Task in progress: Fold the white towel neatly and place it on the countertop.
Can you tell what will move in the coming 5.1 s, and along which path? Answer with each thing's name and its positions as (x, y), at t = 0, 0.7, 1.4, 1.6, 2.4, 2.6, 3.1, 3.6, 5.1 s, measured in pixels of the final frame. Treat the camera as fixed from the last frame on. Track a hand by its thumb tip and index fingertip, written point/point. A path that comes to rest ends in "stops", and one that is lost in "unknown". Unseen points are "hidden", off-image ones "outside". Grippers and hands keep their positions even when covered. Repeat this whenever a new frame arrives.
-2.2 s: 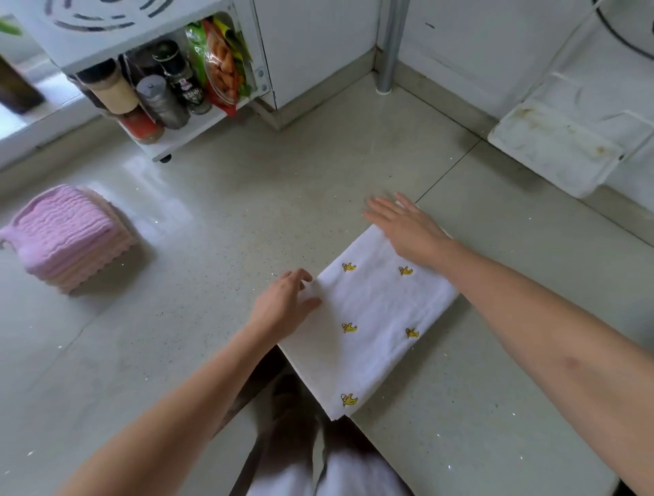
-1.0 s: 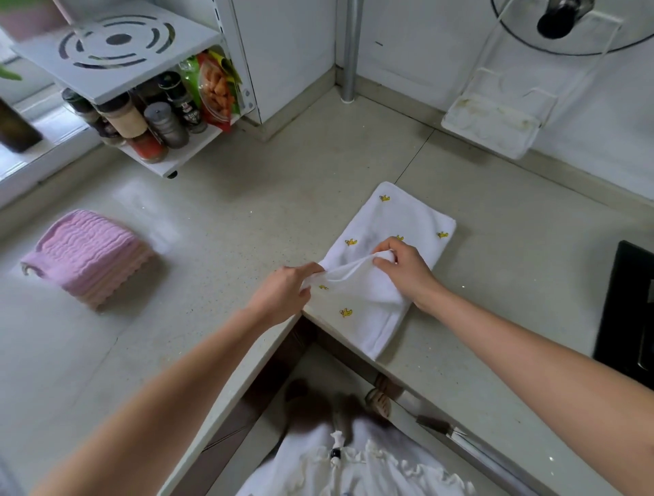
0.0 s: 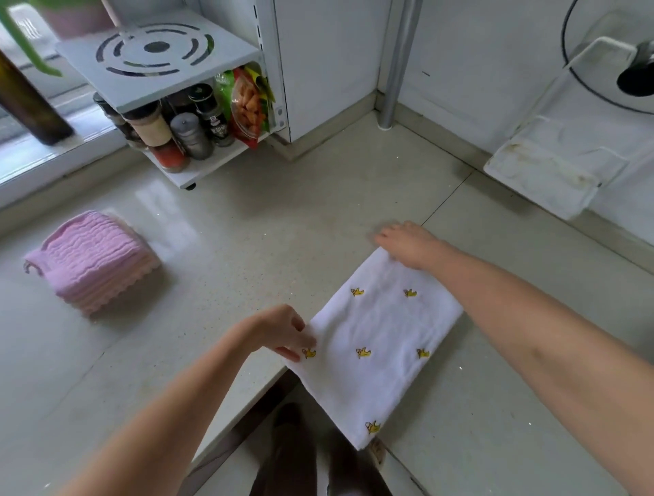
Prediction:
white towel with yellow prints: (376, 332) (378, 199) (359, 263) (362, 264) (356, 261) (357, 259) (356, 263) (359, 266) (407, 269)
left hand: (313, 343)/(309, 345) (278, 214)/(287, 203) (295, 262)/(278, 251) (283, 275)/(270, 258) (273, 269)/(267, 277) (270, 260)/(260, 248) (326, 243)/(321, 218) (289, 233)/(276, 245) (387, 231)/(376, 210)
right hand: (398, 247)/(377, 236) (474, 239)/(453, 210) (378, 255)/(368, 238) (339, 232)/(327, 217) (288, 219)/(290, 219) (306, 217)/(308, 207) (356, 243)/(365, 224) (360, 247)/(364, 229) (444, 250)/(450, 247)

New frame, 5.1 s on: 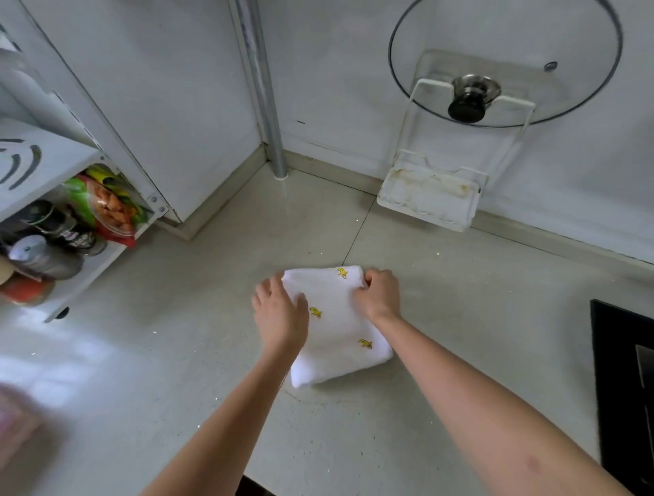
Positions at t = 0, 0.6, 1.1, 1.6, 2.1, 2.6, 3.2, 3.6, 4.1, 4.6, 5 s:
white towel with yellow prints: (335, 323) (297, 315) (260, 329) (274, 348) (257, 337) (233, 308) (267, 356) (275, 351) (252, 364) outside outside
left hand: (300, 294)/(284, 274) (261, 356)/(257, 317) (171, 274)/(180, 282) (229, 325)/(226, 318) (210, 340)/(225, 318) (212, 357)/(230, 329) (253, 338)/(249, 308) (262, 340)/(249, 309) (227, 356)/(214, 358) outside outside
right hand: (365, 293)/(367, 290) (315, 307)/(309, 280) (277, 241)/(275, 231) (283, 316)/(288, 322) (286, 309)/(280, 304) (288, 295)/(287, 246) (278, 335)/(283, 303) (302, 322)/(322, 295) (277, 343)/(285, 343) (98, 477)/(98, 474) (87, 494)/(109, 477)

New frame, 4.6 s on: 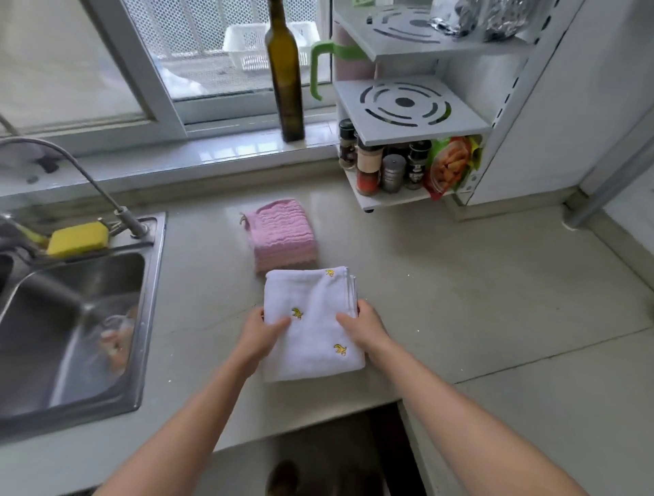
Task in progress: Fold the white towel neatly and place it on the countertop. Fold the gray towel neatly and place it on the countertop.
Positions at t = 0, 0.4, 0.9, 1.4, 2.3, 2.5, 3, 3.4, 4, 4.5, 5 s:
white towel with yellow prints: (312, 323) (299, 327) (298, 317) stops
left hand: (295, 319)/(290, 320) (267, 315)/(263, 308) (389, 415)/(396, 406) unknown
right hand: (340, 316)/(341, 315) (326, 319)/(336, 321) (465, 465)/(455, 468) unknown

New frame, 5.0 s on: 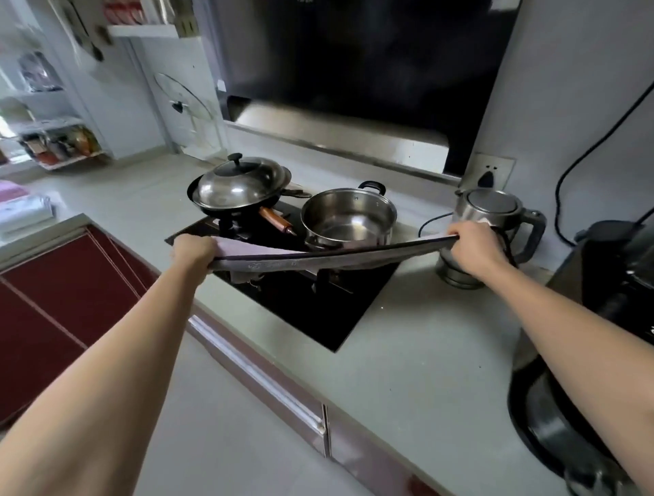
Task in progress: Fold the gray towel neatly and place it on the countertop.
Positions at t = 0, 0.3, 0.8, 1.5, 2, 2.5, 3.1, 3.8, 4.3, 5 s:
gray and pink towel with black trim: (329, 259) (348, 339) (360, 342) (360, 336) (373, 330) (388, 329) (407, 337) (368, 345) stops
left hand: (211, 243)/(209, 247) (238, 367)/(238, 374) (268, 361)/(269, 356) (272, 380)/(269, 386) (296, 389)/(290, 395) (398, 341)/(395, 343) (356, 303)/(352, 306) (311, 313)/(311, 320) (319, 291)/(318, 291) (315, 298)/(312, 304)
right hand: (463, 246)/(442, 244) (445, 365)/(436, 361) (305, 329)/(307, 337) (285, 333)/(267, 325) (290, 342)/(285, 328) (383, 291)/(382, 291) (428, 291)/(426, 287) (394, 315)/(402, 311) (394, 291)/(402, 297) (402, 288)/(403, 291)

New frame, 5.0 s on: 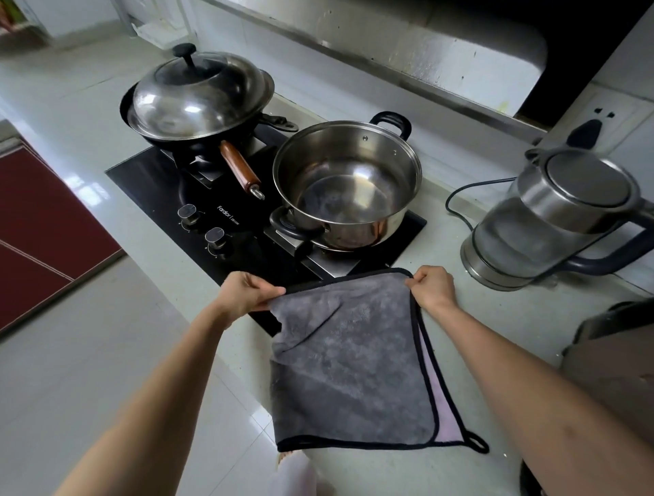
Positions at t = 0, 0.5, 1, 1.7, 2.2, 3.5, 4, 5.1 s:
gray and pink towel with black trim: (355, 363) (350, 355) (348, 361) (354, 364) (353, 370) (348, 365) (350, 415) (340, 372)
left hand: (285, 292)/(280, 300) (281, 309)/(258, 294) (311, 457)/(288, 380) (285, 459)/(318, 422) (328, 369)/(316, 328) (295, 438)/(320, 421) (269, 414)/(270, 415) (267, 337)/(270, 339)
right hand: (410, 282)/(411, 287) (398, 295)/(412, 288) (411, 355)/(421, 361) (443, 351)/(445, 347) (356, 358)/(360, 320) (446, 421)/(406, 395) (417, 383)/(413, 393) (391, 318)/(399, 324)

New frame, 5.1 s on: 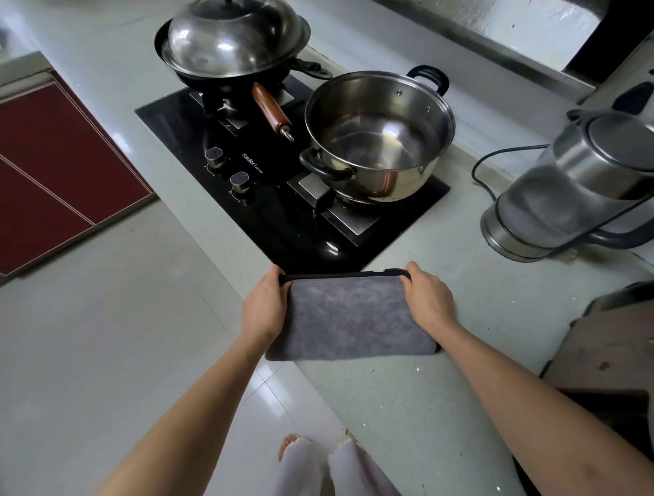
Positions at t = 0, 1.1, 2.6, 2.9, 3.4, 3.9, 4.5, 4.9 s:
gray and pink towel with black trim: (352, 316) (356, 319) (323, 321) (306, 299) (283, 296) (245, 272) (219, 291) (272, 309)
left hand: (285, 276)/(287, 279) (345, 344)/(342, 285) (302, 285)/(325, 306) (288, 275)/(307, 290) (268, 291)/(281, 300) (195, 251)/(215, 258) (170, 277)/(181, 259) (226, 252)/(234, 233)
right hand: (405, 273)/(412, 280) (395, 296)/(413, 301) (313, 305)/(325, 280) (301, 306)/(285, 291) (323, 287)/(299, 248) (303, 290)/(265, 279) (267, 317)/(268, 284) (284, 266)/(306, 271)

